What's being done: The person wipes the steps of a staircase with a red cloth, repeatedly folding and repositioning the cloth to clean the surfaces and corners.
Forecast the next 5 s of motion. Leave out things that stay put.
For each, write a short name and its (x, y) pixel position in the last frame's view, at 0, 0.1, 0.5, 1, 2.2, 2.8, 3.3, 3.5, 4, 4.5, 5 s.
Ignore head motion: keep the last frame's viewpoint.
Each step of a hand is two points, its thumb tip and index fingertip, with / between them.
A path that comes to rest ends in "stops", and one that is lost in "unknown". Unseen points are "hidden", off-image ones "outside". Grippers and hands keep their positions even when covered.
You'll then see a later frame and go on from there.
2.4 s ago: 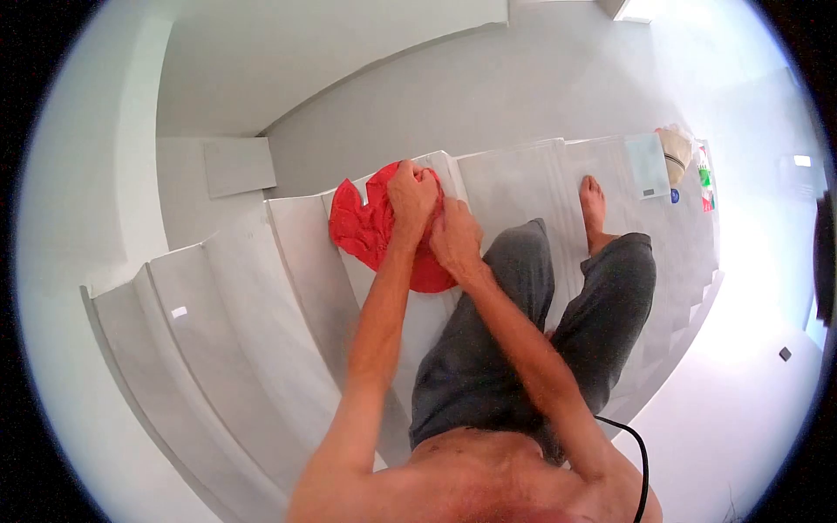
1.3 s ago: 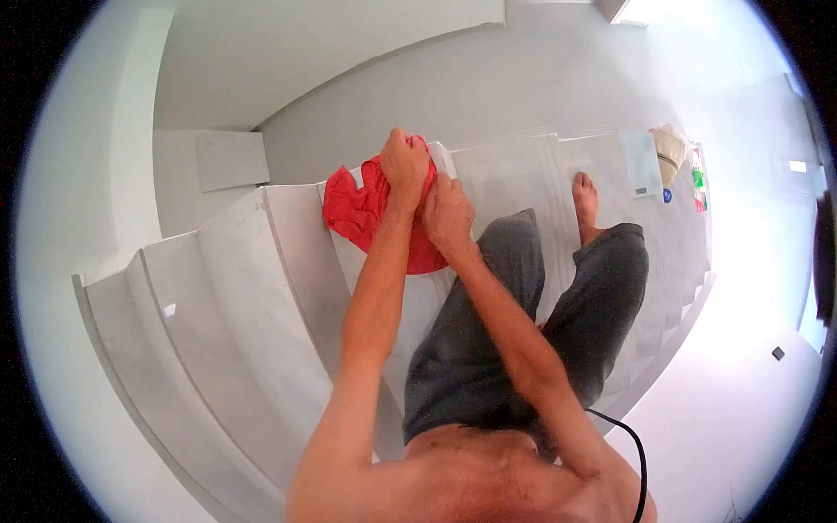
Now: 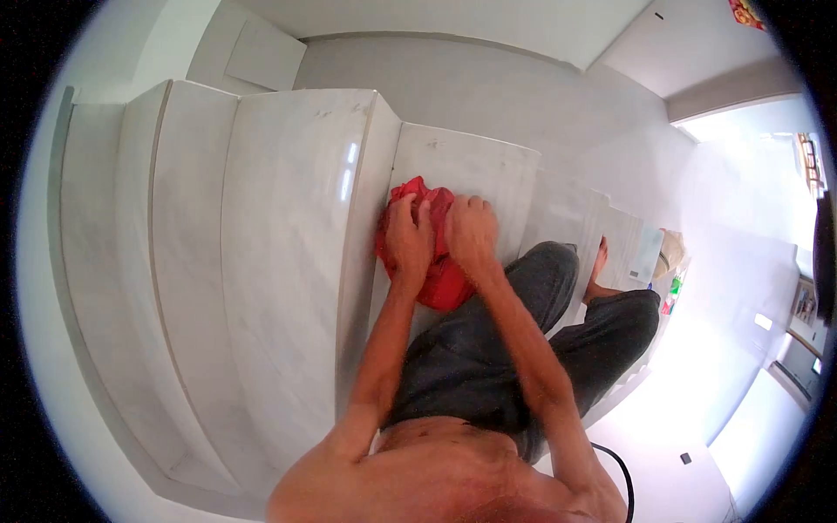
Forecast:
red cloth: (428, 246) (425, 247) (420, 245) (432, 216) stops
left hand: (424, 203)/(413, 197) (426, 208)/(417, 203) (423, 230)/(414, 213) (430, 183)/(423, 189) (429, 194)/(419, 197) stops
right hand: (453, 214)/(460, 206) (444, 211)/(452, 203) (440, 213)/(449, 203) (446, 164)/(454, 163) (441, 145)/(444, 141) (451, 159)/(446, 150) (443, 144)/(444, 141) stops

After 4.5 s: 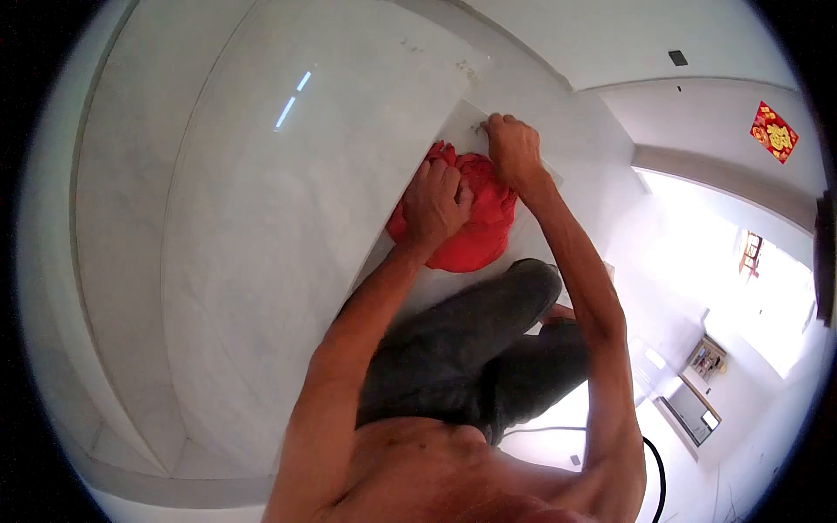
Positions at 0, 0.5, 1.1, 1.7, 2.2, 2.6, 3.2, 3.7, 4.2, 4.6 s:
red cloth: (455, 212) (455, 212) (455, 211) (456, 209) (456, 210) (459, 206) (465, 199) (467, 213) stops
left hand: (465, 186)/(455, 184) (465, 184)/(455, 184) (464, 183)/(455, 183) (466, 180)/(456, 183) (463, 177)/(460, 165) (478, 152)/(463, 145) (480, 143)/(464, 150) (487, 156)/(469, 167) (492, 141)/(472, 153) (491, 145)/(473, 155)
right hand: (488, 135)/(491, 132) (492, 139)/(492, 133) (489, 137)/(487, 130) (497, 128)/(500, 128) (498, 170)/(506, 172) (490, 156)/(496, 158) (494, 152)/(497, 161) (492, 157)/(494, 166) (492, 149)/(495, 157) (497, 149)/(498, 158)

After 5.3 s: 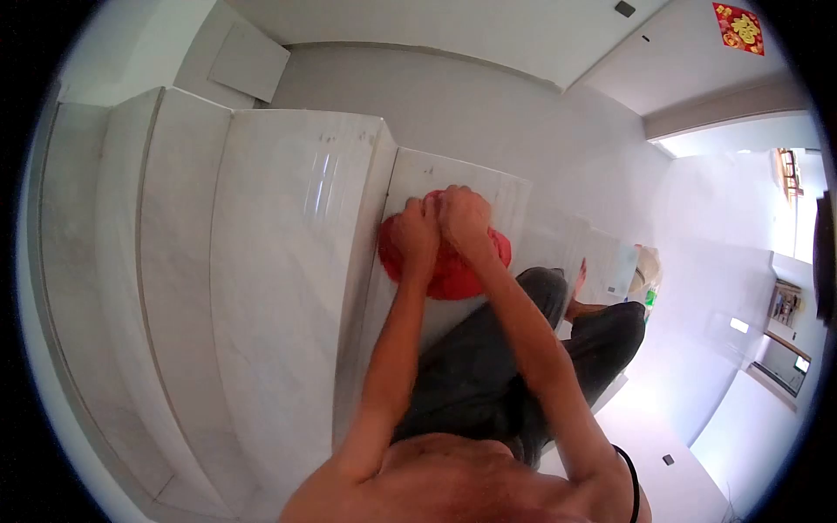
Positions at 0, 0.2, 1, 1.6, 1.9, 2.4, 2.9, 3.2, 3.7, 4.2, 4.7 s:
red cloth: (443, 247) (438, 236) (437, 234) (439, 232) (437, 225) (439, 236) (440, 239) (442, 239) (444, 240) (440, 248) (432, 254)
left hand: (431, 191)/(422, 205) (422, 177)/(416, 195) (420, 178)/(416, 194) (420, 178)/(416, 193) (416, 162)/(408, 180) (418, 183)/(414, 202) (427, 179)/(420, 197) (427, 184)/(422, 200) (431, 187)/(427, 195) (423, 228)/(421, 226) (437, 229)/(442, 225)
right hand: (444, 191)/(453, 195) (434, 173)/(443, 180) (432, 170)/(443, 180) (433, 173)/(444, 182) (428, 160)/(440, 171) (426, 182)/(435, 186) (434, 173)/(448, 183) (436, 180)/(449, 192) (451, 187)/(457, 188) (474, 236)/(467, 227) (469, 223)/(482, 192)

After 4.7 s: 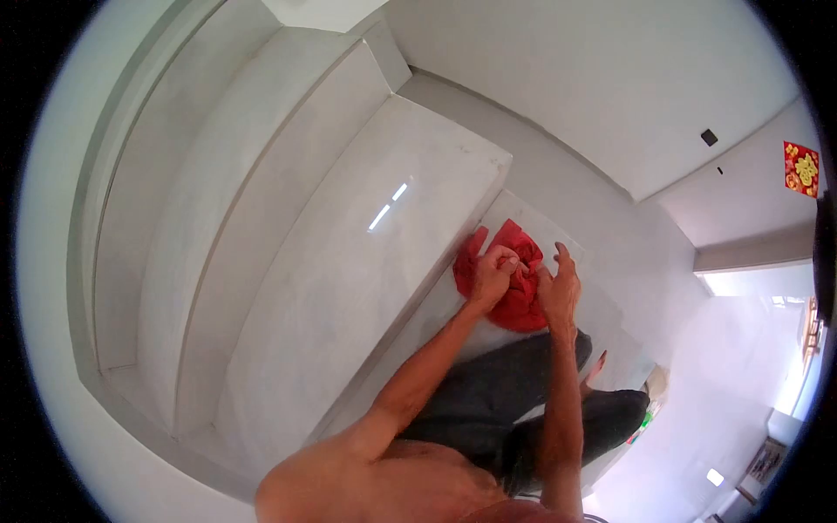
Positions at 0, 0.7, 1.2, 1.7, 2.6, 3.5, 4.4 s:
left hand: (516, 259)/(521, 258) (517, 287)/(508, 275) (523, 269)/(519, 249) (508, 257)/(501, 246) (516, 238)/(515, 236) (515, 210)/(504, 220) (519, 233)/(507, 236)
right hand: (544, 261)/(562, 241) (552, 280)/(547, 281) (533, 265)/(543, 268) (551, 269)/(546, 274) (528, 252)/(530, 253) (527, 212)/(530, 222) (523, 219)/(526, 232)

